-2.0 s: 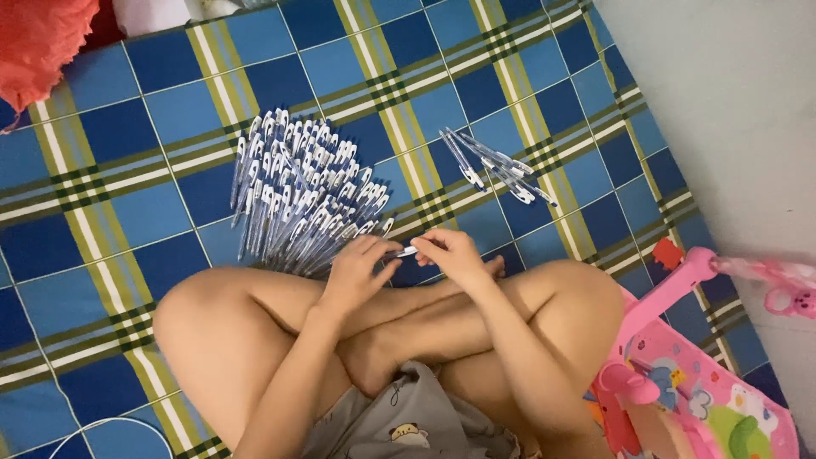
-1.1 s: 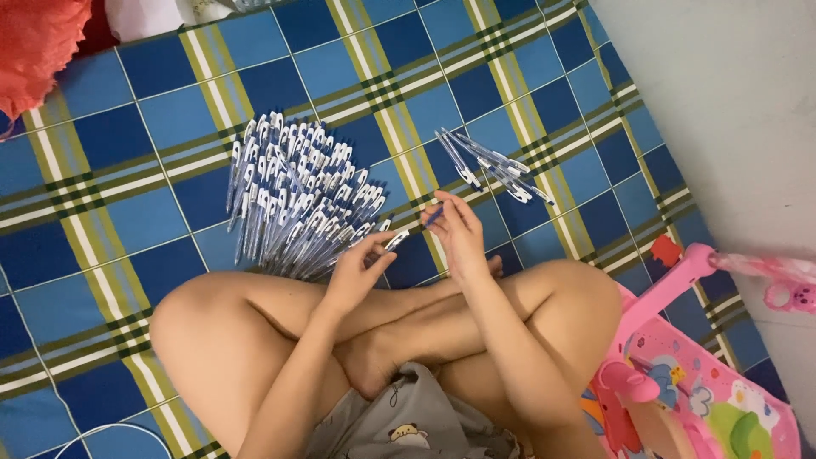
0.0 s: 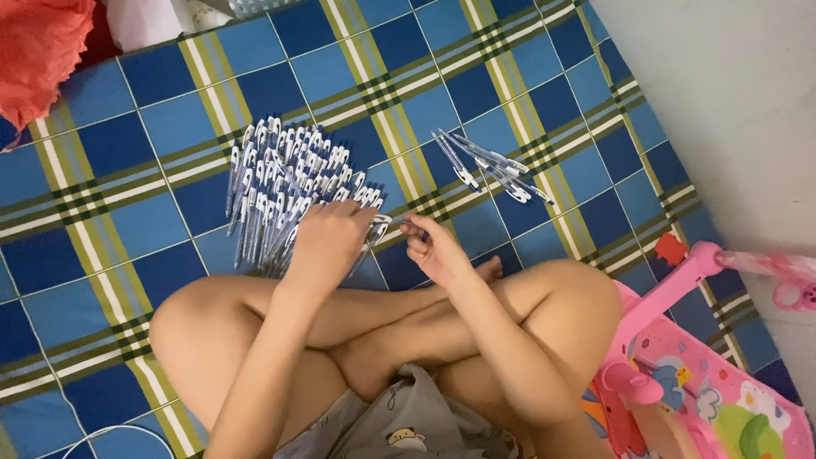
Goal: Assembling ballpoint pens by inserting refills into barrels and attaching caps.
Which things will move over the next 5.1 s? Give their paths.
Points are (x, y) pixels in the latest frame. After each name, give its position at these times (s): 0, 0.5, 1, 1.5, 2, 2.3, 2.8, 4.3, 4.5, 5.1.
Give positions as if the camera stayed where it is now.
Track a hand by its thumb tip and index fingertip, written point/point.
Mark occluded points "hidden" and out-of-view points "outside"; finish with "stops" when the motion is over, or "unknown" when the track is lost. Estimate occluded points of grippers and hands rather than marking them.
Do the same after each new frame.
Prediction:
blue and white ballpoint pen: (363, 221) (351, 235) (366, 248) (370, 242) (372, 247) (375, 247) (382, 248) (296, 221) hidden hidden
blue and white ballpoint pen: (456, 162) (456, 162) (456, 162) (456, 162) (456, 162) (456, 162) (456, 162) (454, 159) (445, 158) (386, 243)
left hand: (360, 221)/(371, 221) (349, 246)/(356, 224) (370, 246)/(367, 230) (375, 256)/(376, 234) (379, 258)/(384, 235) (381, 259)/(385, 236) (383, 261)/(388, 239) (303, 229)/(299, 215) (321, 225)/(302, 194) (393, 250)/(396, 238)
right hand: (411, 216)/(405, 216) (423, 208)/(418, 212) (424, 206)/(423, 219) (431, 199)/(435, 212) (433, 196)/(432, 211) (397, 219)/(396, 215) (412, 207)/(401, 209) (468, 182)/(474, 183) (455, 187)/(456, 186) (408, 225)/(416, 229)

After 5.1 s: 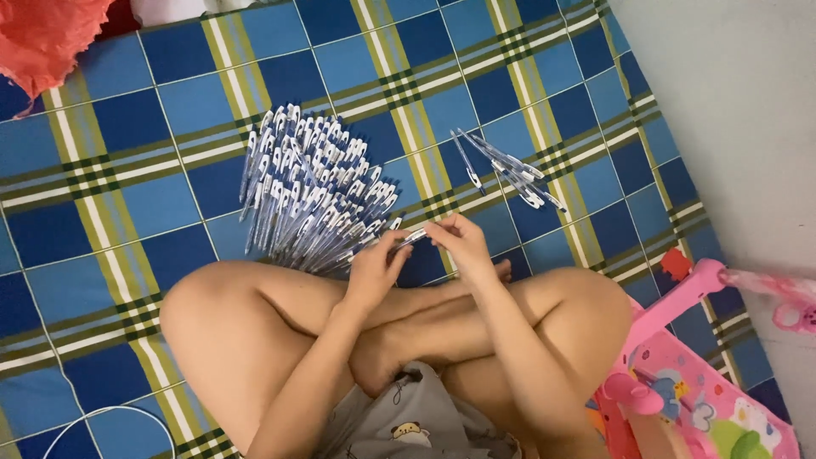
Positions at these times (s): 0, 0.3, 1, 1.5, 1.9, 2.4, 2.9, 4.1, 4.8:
blue and white ballpoint pen: (407, 241) (406, 237) (389, 227) (388, 221) (365, 210) (373, 244) (377, 253) (385, 246) (391, 245)
left hand: (410, 249)/(413, 236) (409, 244)/(412, 236) (391, 231)/(392, 228) (385, 215)/(389, 220) (363, 216)/(369, 208) (380, 253)/(379, 243) (383, 244)/(384, 242) (393, 255)/(393, 243) (394, 256)/(395, 242)
right hand: (426, 224)/(434, 228) (433, 217)/(432, 210) (427, 221)/(417, 222) (423, 219)/(413, 223) (434, 215)/(430, 211) (445, 210)/(440, 211) (448, 205)/(443, 219) (457, 199)/(454, 210) (433, 210)/(422, 207)

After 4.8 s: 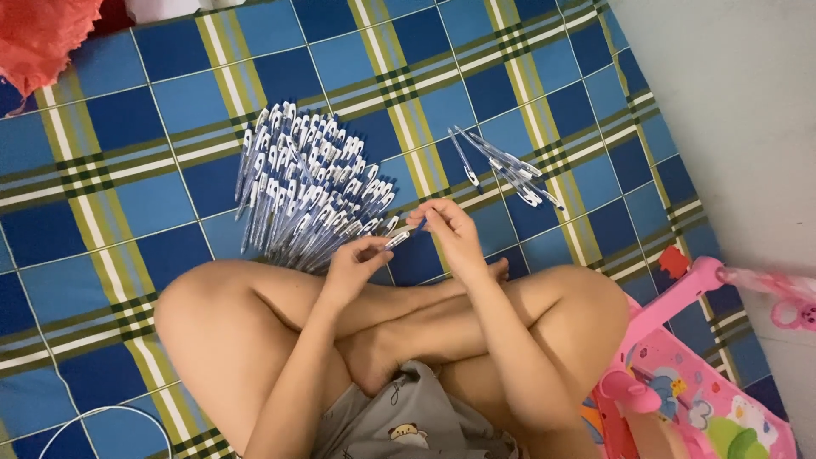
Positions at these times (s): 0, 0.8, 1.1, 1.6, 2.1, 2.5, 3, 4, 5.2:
blue and white ballpoint pen: (386, 246) (387, 250) (345, 234) hidden hidden hidden hidden hidden hidden
blue and white ballpoint pen: (463, 157) (463, 157) (461, 156) (448, 172) (390, 253) (385, 249) (375, 226) (341, 229) (364, 240)
left hand: (390, 256)/(391, 243) (395, 255)/(394, 246) (349, 241)/(348, 233) (349, 241)/(347, 231) (402, 256)/(405, 236) (396, 249)/(400, 241) (382, 230)/(383, 229) (349, 235)/(349, 219) (374, 243)/(377, 229)
right hand: (428, 210)/(418, 207) (399, 227)/(418, 259) (448, 194)/(450, 185) (452, 192)/(458, 193) (414, 236)/(419, 234) (427, 210)/(422, 207) (400, 221)/(391, 227) (426, 211)/(422, 218) (424, 208)/(423, 220)

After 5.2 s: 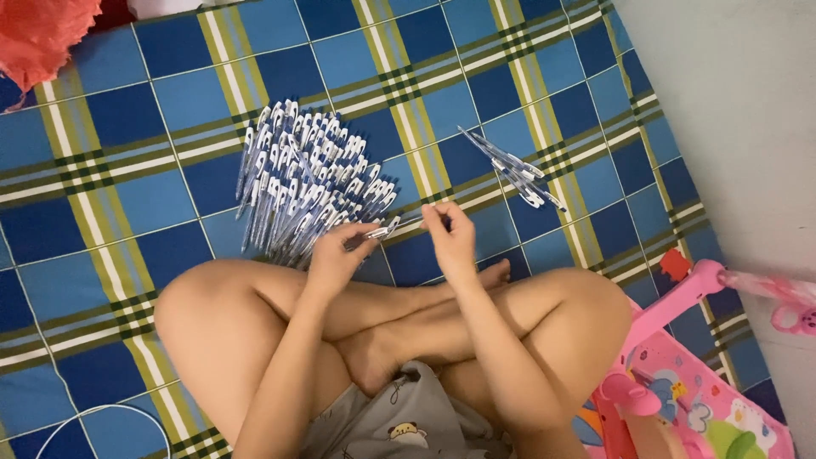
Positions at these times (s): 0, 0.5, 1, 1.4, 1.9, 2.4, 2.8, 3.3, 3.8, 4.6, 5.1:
blue and white ballpoint pen: (366, 237) (378, 243) (386, 242) (385, 250) (322, 212) hidden hidden hidden hidden hidden hidden
blue and white ballpoint pen: hidden hidden hidden hidden (519, 182) (486, 194) (405, 253) (405, 243) (407, 246) (390, 227) (355, 221)
left hand: (375, 241)/(379, 226) (385, 248)/(386, 233) (394, 252)/(393, 235) (395, 254)/(402, 240) (330, 219)/(327, 207) (336, 224)/(332, 202) (409, 265)/(415, 238) (405, 252)/(407, 245) (409, 254)/(411, 248) (390, 223)/(392, 231) (355, 226)/(361, 217)
right hand: (426, 206)/(425, 218) (422, 211)/(409, 204) (418, 213)/(406, 209) (398, 229)/(414, 266) (530, 192)/(537, 187) (505, 206)/(512, 206) (422, 256)/(416, 243) (430, 229)/(424, 230) (444, 218)/(434, 217) (425, 224)/(410, 228) (438, 225)/(435, 221)

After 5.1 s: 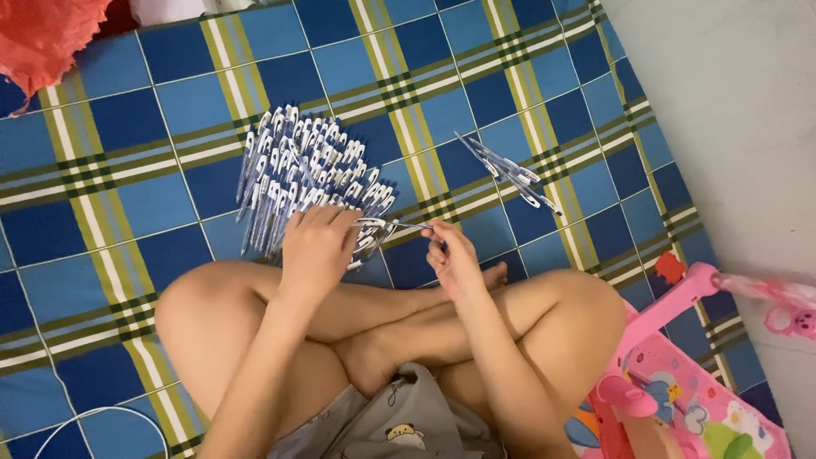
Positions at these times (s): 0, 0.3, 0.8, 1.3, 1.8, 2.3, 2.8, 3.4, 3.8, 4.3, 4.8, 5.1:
blue and white ballpoint pen: (353, 222) (360, 241) (366, 255) (377, 246) (376, 249) (380, 250) (388, 252) (383, 252) (382, 254) (333, 237) hidden hidden
blue and white ballpoint pen: hidden hidden hidden (478, 155) (478, 155) (478, 155) (478, 155) (478, 155) (478, 155) (476, 155) (455, 173) (407, 246)
left hand: (354, 227)/(359, 218) (363, 249)/(365, 238) (373, 247)/(373, 242) (382, 253)/(385, 239) (379, 254)/(385, 241) (384, 256)/(389, 242) (391, 261)/(395, 246) (385, 260)/(391, 247) (384, 260)/(392, 250) (331, 246)/(333, 237) (362, 249)/(363, 231) (394, 256)/(398, 234)
right hand: (435, 226)/(432, 223) (444, 221)/(438, 222) (450, 215)/(444, 230) (462, 212)/(449, 224) (442, 218)/(433, 226) (437, 223)/(422, 213) (433, 223)/(420, 220) (416, 227)/(419, 261) (399, 236)/(413, 273) (480, 186)/(495, 178) (467, 197)/(470, 200) (434, 253)/(427, 253)

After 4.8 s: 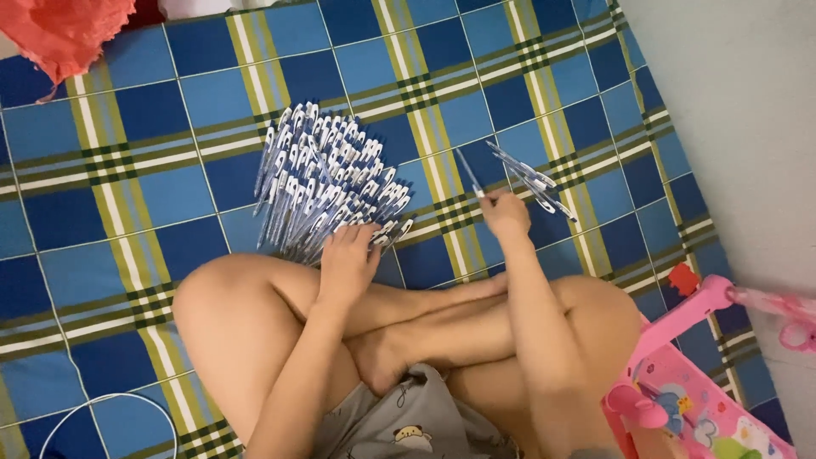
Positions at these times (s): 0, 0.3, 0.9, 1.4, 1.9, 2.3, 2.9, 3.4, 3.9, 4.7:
blue and white ballpoint pen: (472, 176) (423, 246) (409, 249) (407, 253) (395, 230) (374, 223) (382, 254) (393, 245) stops
left hand: (376, 247)/(378, 229) (409, 255)/(415, 234) (413, 256)/(416, 242) (412, 259)/(416, 248) (396, 229)/(400, 232) (376, 227)/(382, 222) (391, 243)/(391, 225) (402, 249)/(404, 238) stops
right hand: (482, 200)/(485, 203) (448, 254)/(441, 254) (431, 228)/(428, 233) (493, 207)/(482, 208) (423, 225)/(406, 235) (438, 221)/(434, 220) (449, 221)/(443, 216) (457, 218)/(459, 207) (461, 216)/(467, 200) (448, 222)/(430, 212)

